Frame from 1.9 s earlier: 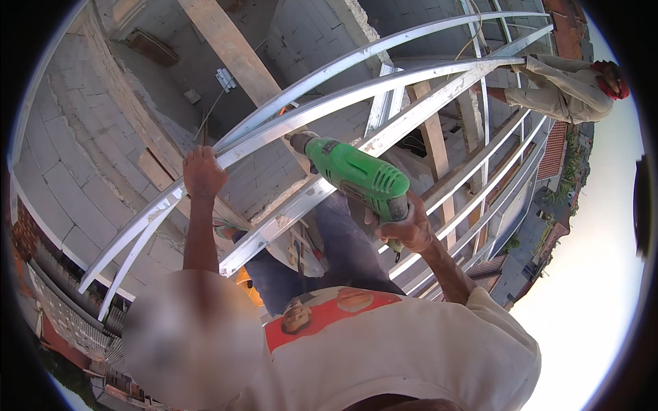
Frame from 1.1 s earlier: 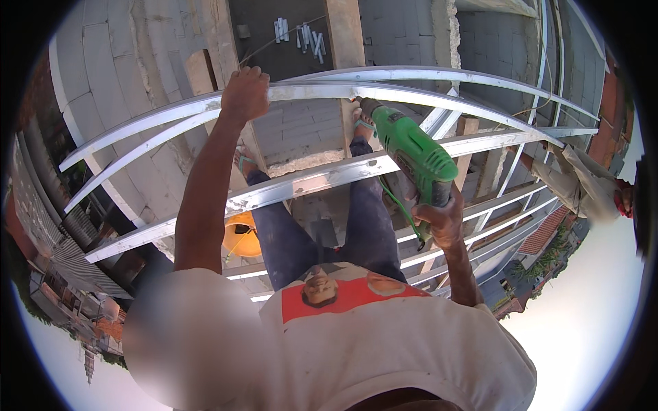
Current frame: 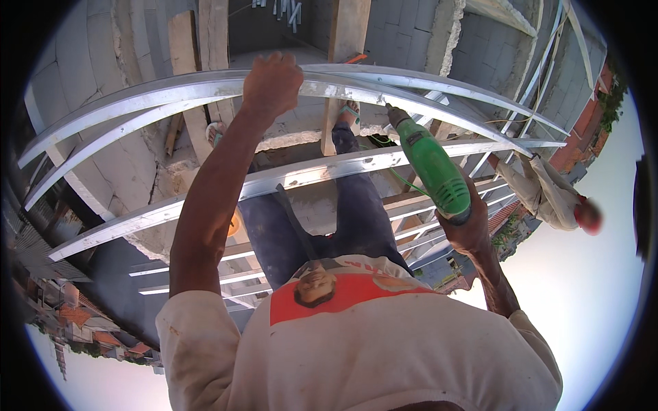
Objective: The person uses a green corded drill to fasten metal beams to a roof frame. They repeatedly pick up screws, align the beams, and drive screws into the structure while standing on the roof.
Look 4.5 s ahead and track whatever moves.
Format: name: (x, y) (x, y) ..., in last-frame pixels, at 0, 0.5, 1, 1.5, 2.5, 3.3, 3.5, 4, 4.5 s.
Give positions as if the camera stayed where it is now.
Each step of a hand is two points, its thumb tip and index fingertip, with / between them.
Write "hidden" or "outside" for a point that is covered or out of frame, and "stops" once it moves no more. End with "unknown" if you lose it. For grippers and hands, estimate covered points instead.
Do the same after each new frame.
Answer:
green corded drill: (432, 166) (430, 167) (435, 163) (436, 162) (437, 179) (366, 224) (335, 254) (254, 293) (184, 327)
long silver metal beam: (344, 89) (347, 90) (350, 90) (348, 88) (331, 67) (319, 36) stops
small metal screw: hidden hidden hidden hidden hidden hidden (208, 204) (191, 210) (144, 242)
left hand: (286, 86)/(287, 79) (288, 87)/(289, 80) (289, 86)/(289, 79) (289, 86)/(290, 79) (290, 78)/(290, 66) (213, 199)/(223, 197) (200, 217)/(210, 200) (178, 215)/(183, 203) (130, 240)/(139, 235)
right hand: (441, 208)/(453, 165) (443, 207)/(453, 160) (447, 204)/(456, 156) (450, 202)/(457, 153) (447, 237)/(452, 200) (387, 266)/(382, 235) (368, 294)/(359, 261) (302, 336)/(287, 300) (229, 372)/(212, 336)

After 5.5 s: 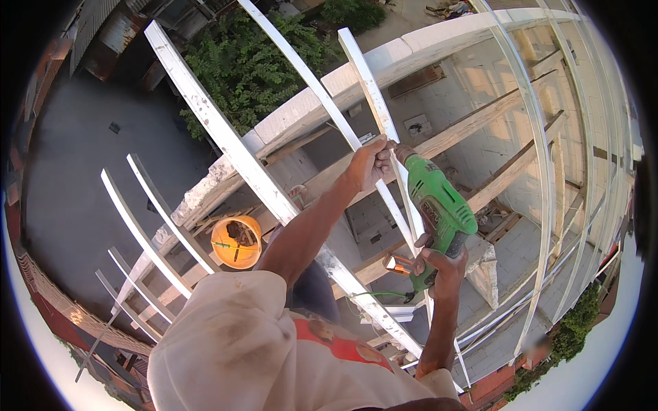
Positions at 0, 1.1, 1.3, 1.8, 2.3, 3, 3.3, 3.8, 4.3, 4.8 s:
green corded drill: (439, 202) (390, 83) (387, 79) (393, 82) (388, 82) (383, 84) (382, 85) (378, 84) (366, 80) (429, 257)
long silver metal beam: (409, 200) (385, 193) (386, 198) (388, 205) (393, 210) (394, 215) (396, 216) (397, 217) (399, 213) (395, 203)
small metal screw: (391, 148) (333, 79) (331, 84) (338, 87) (335, 86) hidden hidden hidden hidden hidden
left hand: (382, 136)/(390, 146) (378, 132)/(366, 127) (377, 133)/(365, 128) (380, 135)/(368, 129) (383, 138)/(367, 131) (383, 138)/(371, 131) (384, 138)/(370, 131) (383, 138)/(368, 130) (381, 134)/(367, 129) (350, 164)/(352, 167)
right hand: (427, 253)/(430, 230) (407, 116)/(404, 101) (410, 112)/(405, 95) (413, 112)/(414, 96) (414, 100)/(399, 70) (414, 102)/(388, 67) (412, 101)/(385, 66) (410, 97)/(384, 64) (394, 104)/(385, 71) (419, 298)/(419, 276)

